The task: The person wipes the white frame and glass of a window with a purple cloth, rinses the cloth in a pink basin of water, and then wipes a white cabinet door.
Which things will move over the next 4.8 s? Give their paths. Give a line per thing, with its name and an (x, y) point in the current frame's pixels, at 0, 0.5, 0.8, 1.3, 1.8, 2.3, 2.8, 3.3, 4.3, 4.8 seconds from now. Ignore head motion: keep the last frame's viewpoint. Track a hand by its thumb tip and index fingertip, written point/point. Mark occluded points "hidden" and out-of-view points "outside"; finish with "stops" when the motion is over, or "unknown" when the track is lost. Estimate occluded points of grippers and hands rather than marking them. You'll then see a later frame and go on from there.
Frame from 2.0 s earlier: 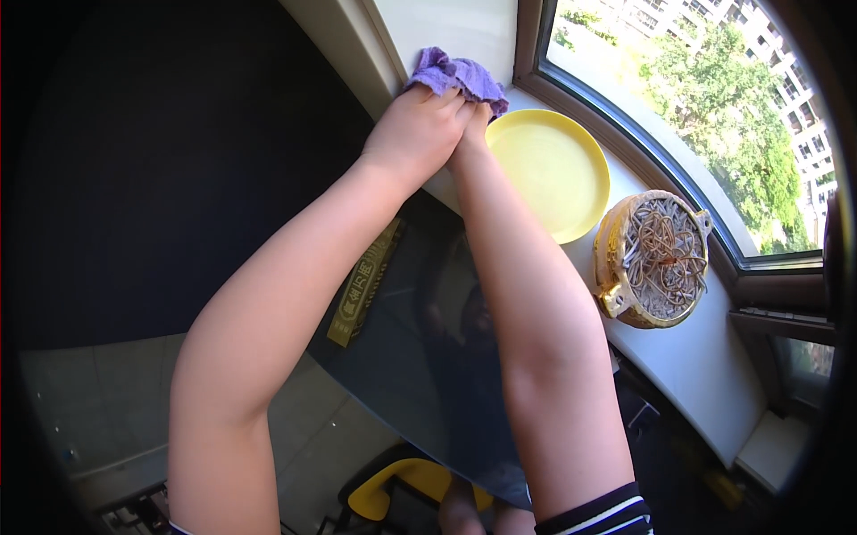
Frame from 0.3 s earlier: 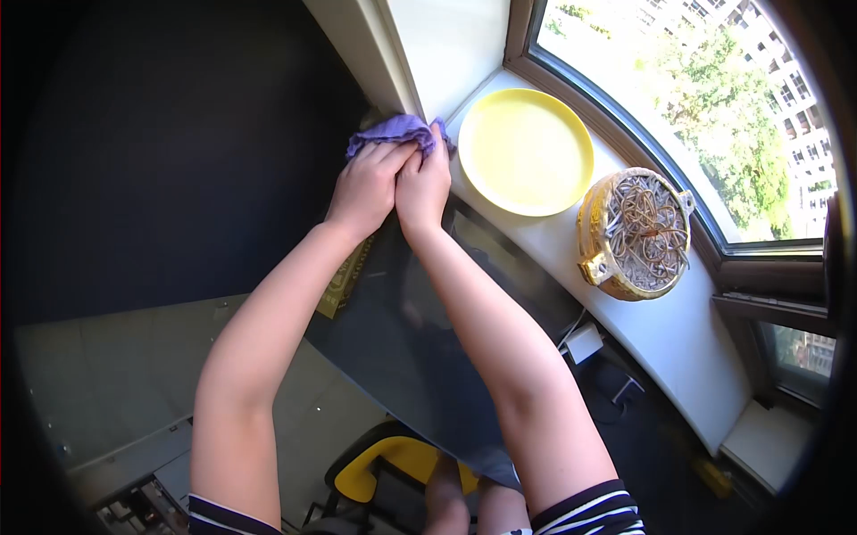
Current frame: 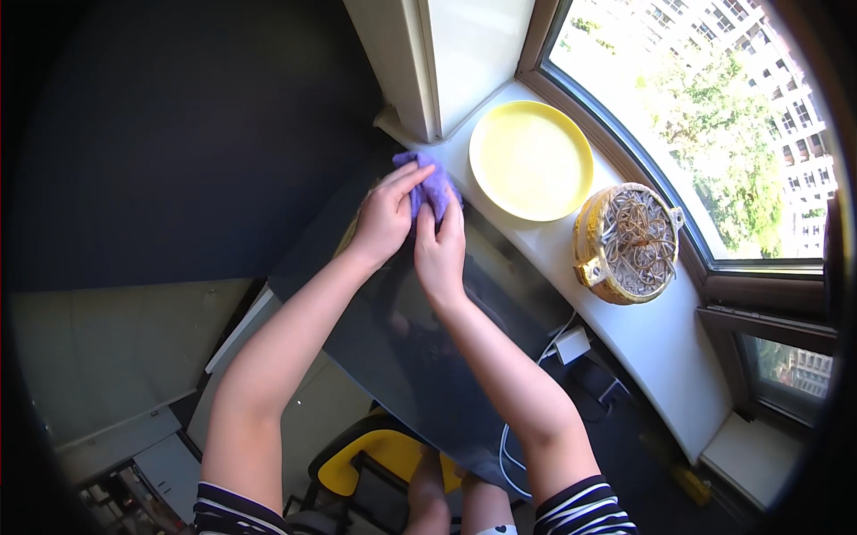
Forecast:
purple cloth: (428, 185) (452, 204) (468, 222) (540, 291) (574, 340) (568, 377) (662, 527) hidden hidden hidden
left hand: (397, 187)/(420, 167) (436, 188)/(456, 160) (447, 210)/(465, 182) (524, 275)/(544, 254) (556, 320)/(582, 303) (572, 356)/(581, 354) outside/(661, 523) unknown
right hand: (419, 205)/(437, 182) (446, 236)/(448, 223) (462, 257)/(461, 244) (531, 315)/(530, 301) (563, 362)/(563, 349) (564, 395)/(565, 380) (669, 522)/(682, 516) unknown

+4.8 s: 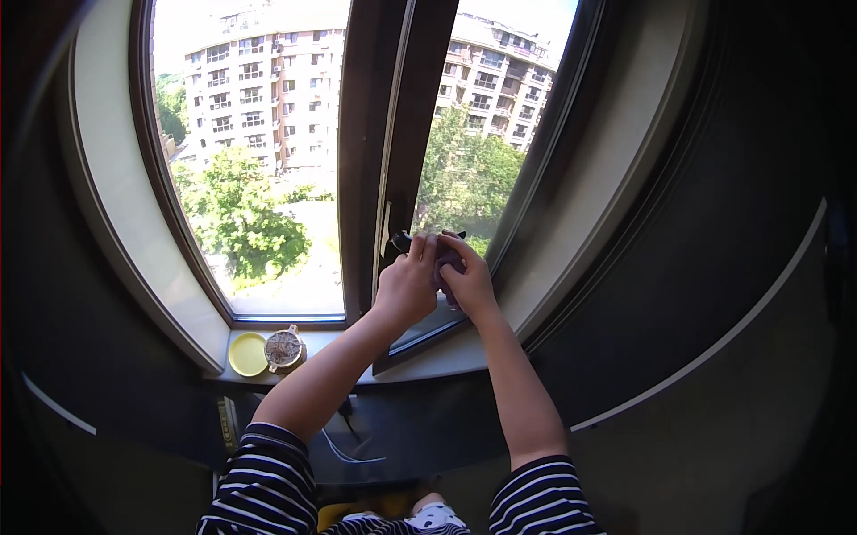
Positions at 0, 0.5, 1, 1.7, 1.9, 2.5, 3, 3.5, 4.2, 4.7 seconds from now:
purple cloth: (445, 267) (568, 337) (593, 362) (626, 395) (622, 393) (632, 385) (582, 422) (502, 442) (463, 488) (461, 506)
brown-framed window sash with black handle: (482, 154) (521, 194) (577, 209) (581, 211) (585, 212) (587, 236) (508, 421) stops
left hand: (428, 279)/(427, 237) (547, 374)/(557, 327) (609, 390)/(625, 344) (588, 389)/(601, 336) (595, 392)/(614, 339) (608, 398)/(637, 350) (556, 422)/(568, 387) (486, 447)/(493, 429) (450, 491)/(460, 477) (446, 509)/(457, 496)
right hand: (441, 268)/(436, 238) (552, 332)/(556, 311) (618, 360)/(619, 338) (639, 394)/(654, 359) (633, 390)/(648, 357) (644, 379)/(655, 353) (598, 416)/(603, 388) (510, 431)/(507, 414) (470, 479)/(470, 469) (467, 498)/(468, 490)

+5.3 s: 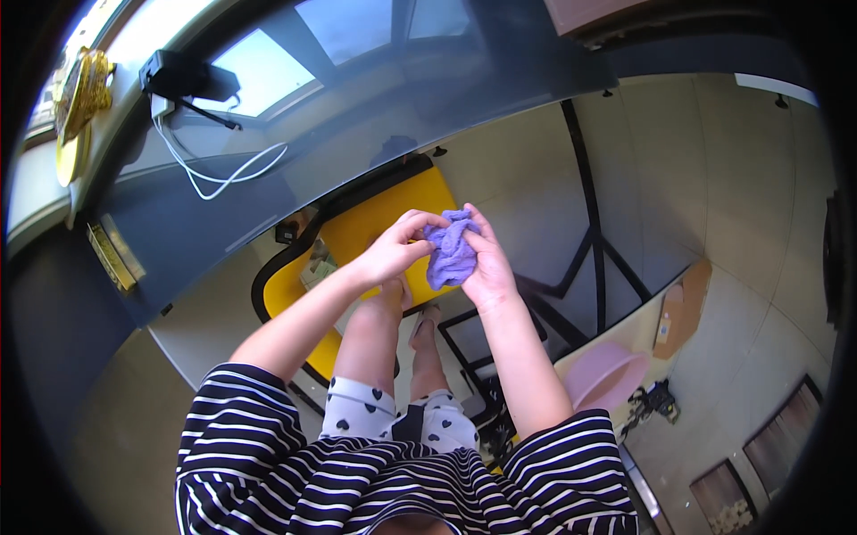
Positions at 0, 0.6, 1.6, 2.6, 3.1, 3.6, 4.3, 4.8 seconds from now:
purple cloth: (450, 249) (486, 341) (581, 435) (579, 360) (590, 386) (570, 371) (580, 385) (577, 364)
left hand: (425, 248)/(441, 227) (460, 361)/(469, 328) (571, 434)/(582, 423) (582, 355)/(594, 350) (588, 395)/(590, 388) (587, 359)/(593, 356) (592, 389)/(591, 382) (583, 351)/(593, 347)
right hand: (461, 225)/(462, 204) (505, 328)/(501, 304) (590, 442)/(606, 430) (580, 363)/(580, 363) (599, 379)/(596, 374) (577, 373)/(571, 368) (592, 374)/(592, 371) (576, 365)/(582, 371)

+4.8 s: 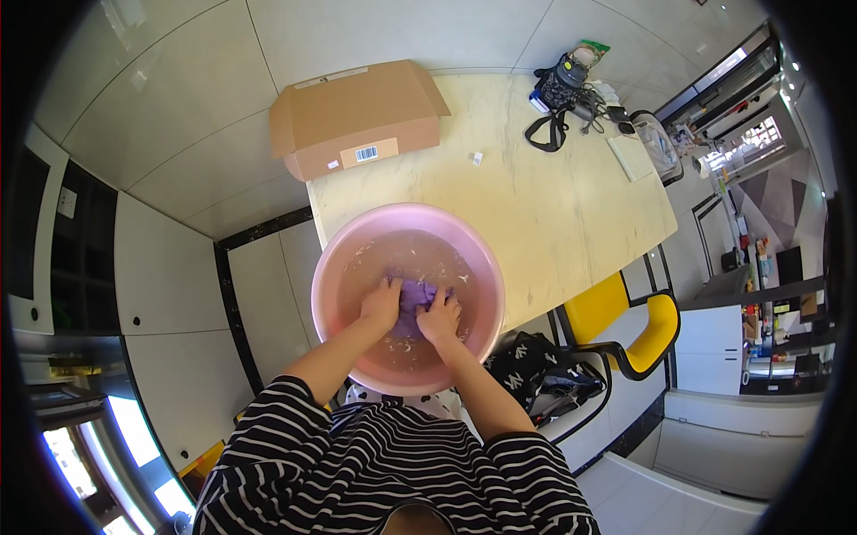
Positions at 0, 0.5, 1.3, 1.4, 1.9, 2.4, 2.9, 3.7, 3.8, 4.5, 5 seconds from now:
purple cloth: (414, 302) (417, 306) (426, 318) (429, 320) (424, 308) (431, 313) (417, 321) (443, 297) (459, 302) (423, 313) (109, 279)
left hand: (387, 300)/(386, 280) (400, 298)/(406, 290) (428, 319)/(425, 302) (430, 322)/(426, 306) (407, 291)/(409, 291) (411, 334)/(424, 302) (412, 328)/(413, 316) (407, 326)/(409, 310) (420, 348)/(424, 331) (355, 328)/(362, 284) (73, 278)/(75, 249)
right hand: (412, 306)/(436, 283) (416, 300)/(436, 284) (430, 297)/(412, 298) (429, 297)/(411, 299) (418, 299)/(416, 288) (438, 285)/(421, 289) (420, 280)/(416, 293) (468, 294)/(456, 287) (486, 292)/(461, 284) (472, 305)/(422, 282) (121, 274)/(120, 232)

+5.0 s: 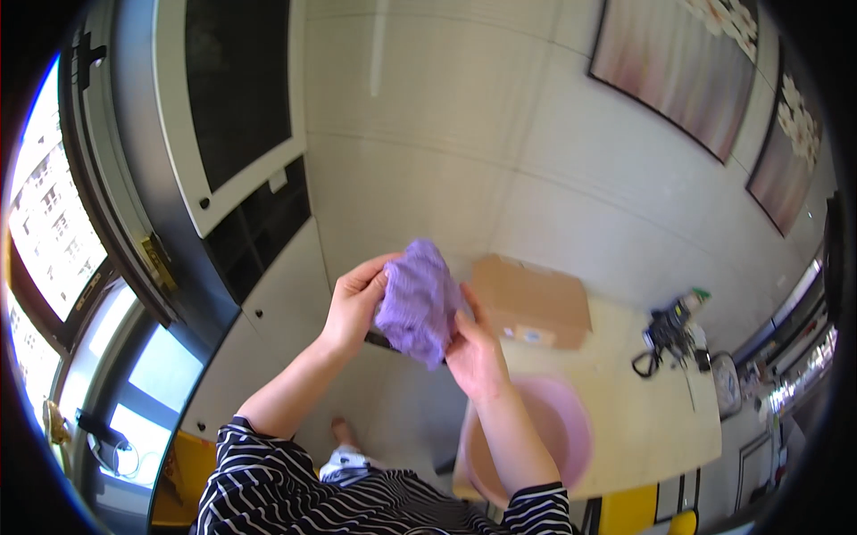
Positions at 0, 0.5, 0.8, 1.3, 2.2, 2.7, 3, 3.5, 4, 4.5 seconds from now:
purple cloth: (419, 302) (241, 165) (225, 131) (202, 83) outside outside (190, 9) outside outside outside
left hand: (384, 271)/(398, 258) (211, 161)/(200, 150) (187, 139)/(183, 137) (197, 109)/(199, 81) outside outside (184, 21)/outside unknown
right hand: (452, 312)/(443, 286) (268, 149)/(262, 145) (251, 105)/(250, 92) (199, 88)/(198, 63) outside outside outside unknown

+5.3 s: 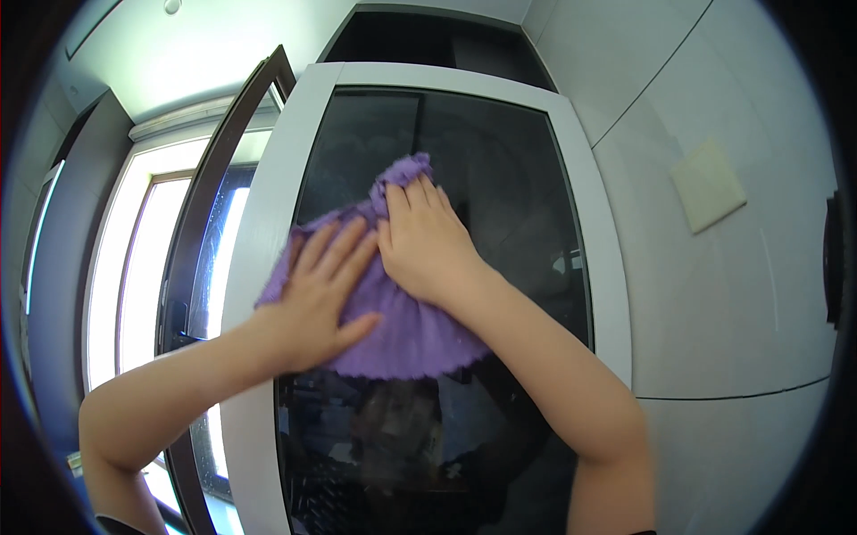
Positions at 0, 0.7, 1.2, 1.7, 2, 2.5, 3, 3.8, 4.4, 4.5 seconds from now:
purple cloth: (382, 278) (507, 206) (530, 330) (373, 264) (324, 365) (287, 314) (280, 323) (293, 491) (273, 384) (276, 424)
left hand: (367, 313)/(370, 234) (502, 219)/(493, 168) (527, 363)/(530, 297) (377, 285)/(366, 211) (335, 403)/(318, 326) (274, 318)/(275, 260) (270, 325)/(266, 270) (281, 524)/(282, 481) (266, 384)/(257, 323) (270, 440)/(262, 380)
right hand: (383, 223)/(397, 188) (518, 160)/(534, 148) (551, 272)/(555, 252) (386, 217)/(412, 193) (338, 339)/(350, 291) (289, 281)/(304, 234) (283, 289)/(296, 239) (290, 499)/(304, 451) (273, 350)/(284, 295) (278, 412)/(286, 357)

